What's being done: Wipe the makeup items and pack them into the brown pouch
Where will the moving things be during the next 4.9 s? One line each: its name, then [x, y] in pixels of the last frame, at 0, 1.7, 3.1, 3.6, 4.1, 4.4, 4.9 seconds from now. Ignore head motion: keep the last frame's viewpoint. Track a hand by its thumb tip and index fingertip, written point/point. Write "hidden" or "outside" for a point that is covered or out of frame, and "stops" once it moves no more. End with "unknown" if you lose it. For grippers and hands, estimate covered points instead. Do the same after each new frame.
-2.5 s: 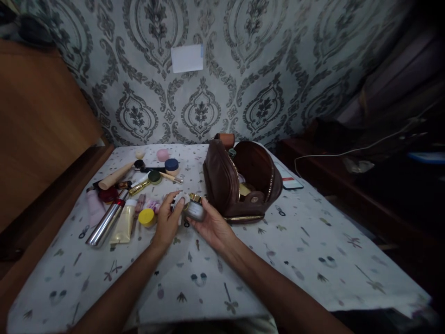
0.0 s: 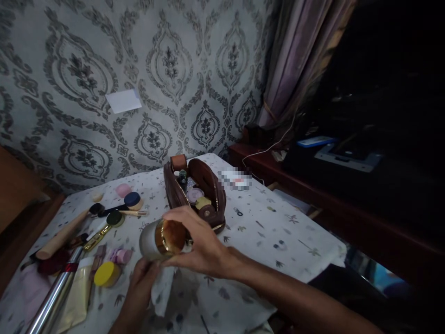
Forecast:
white wipe: hidden [170, 266] [159, 265] [127, 254] [121, 250] [98, 245] [118, 260]
beige jar with navy lid: [133, 201] [133, 201] [133, 201] [134, 200] [135, 198] [121, 218] [132, 250]
right hand: [160, 264]/[160, 219] [189, 174]/[182, 169] [132, 189]/[140, 183] [120, 212]/[122, 198] [125, 210]/[120, 199] [113, 230]/[118, 207] [124, 266]/[128, 234]

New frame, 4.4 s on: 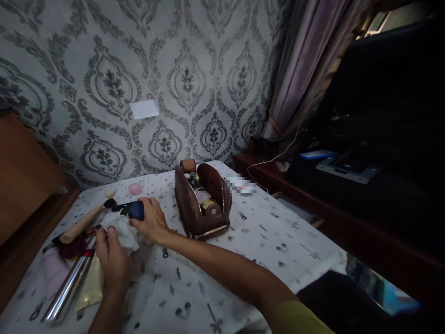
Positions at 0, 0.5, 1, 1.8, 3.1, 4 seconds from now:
white wipe: [122, 231] [135, 248] [139, 244] [145, 238] [144, 241] [142, 235]
beige jar with navy lid: [136, 212] [148, 240] [151, 230] [162, 223] [160, 230] [156, 228]
left hand: [116, 225]/[120, 222] [132, 223]/[134, 220] unknown
right hand: [131, 220]/[136, 201] [144, 250]/[147, 224] [150, 241]/[157, 216] [164, 218]/[164, 218] [165, 215]/[160, 222] [155, 236]/[156, 222]

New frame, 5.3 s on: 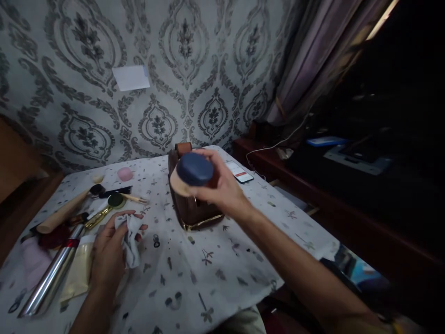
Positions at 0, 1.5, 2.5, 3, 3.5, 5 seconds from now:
white wipe: [131, 237] [156, 240] [158, 238] [162, 239] hidden [153, 244]
round pink container: [125, 173] [125, 173] [125, 173] [125, 173] [125, 173] [116, 178]
left hand: [134, 218]/[132, 212] [157, 233]/[161, 226] [159, 233]/[166, 228] [161, 240]/[172, 231] unknown
right hand: [183, 196]/[189, 157] [203, 170]/[199, 165] [197, 160]/[201, 166] unknown

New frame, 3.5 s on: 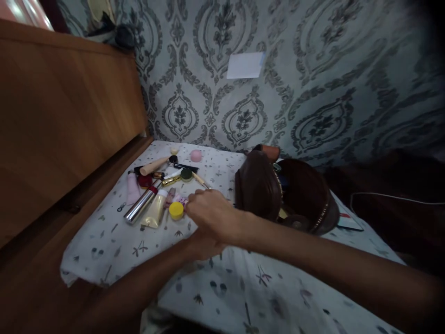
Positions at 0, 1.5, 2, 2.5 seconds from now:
white wipe: hidden [218, 229] [219, 242] [220, 264]
round pink container: [196, 156] [194, 156] [201, 197] [202, 210]
right hand: [186, 217]/[186, 216] [191, 153]/[196, 153] [196, 200]/[201, 190] [201, 217]/[205, 200]

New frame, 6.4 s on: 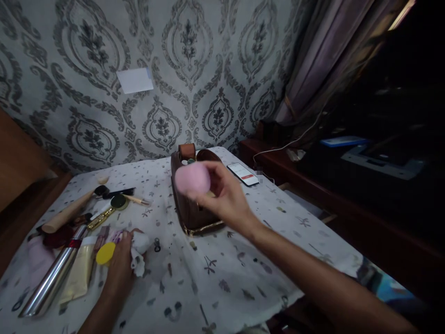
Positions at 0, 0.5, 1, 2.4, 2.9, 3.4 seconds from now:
round pink container: [192, 180] [205, 178] [203, 181] hidden hidden [200, 185]
right hand: [187, 191]/[196, 167] [205, 185]/[202, 172] [204, 182]/[205, 176] [200, 186]/[198, 181] [196, 189]/[191, 188] [212, 182]/[203, 178]

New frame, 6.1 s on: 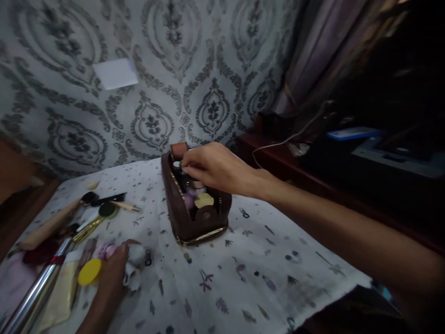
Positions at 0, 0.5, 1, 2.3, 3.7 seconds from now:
white wipe: [134, 265] [128, 276] hidden [123, 276] [118, 293]
small jar with dark green lid: [108, 211] [108, 211] [108, 211] [135, 230] [131, 274]
left hand: [134, 249]/[138, 253] [125, 248]/[133, 262] [133, 253]/[137, 267] [113, 250]/[125, 256] [130, 246]/[134, 252]

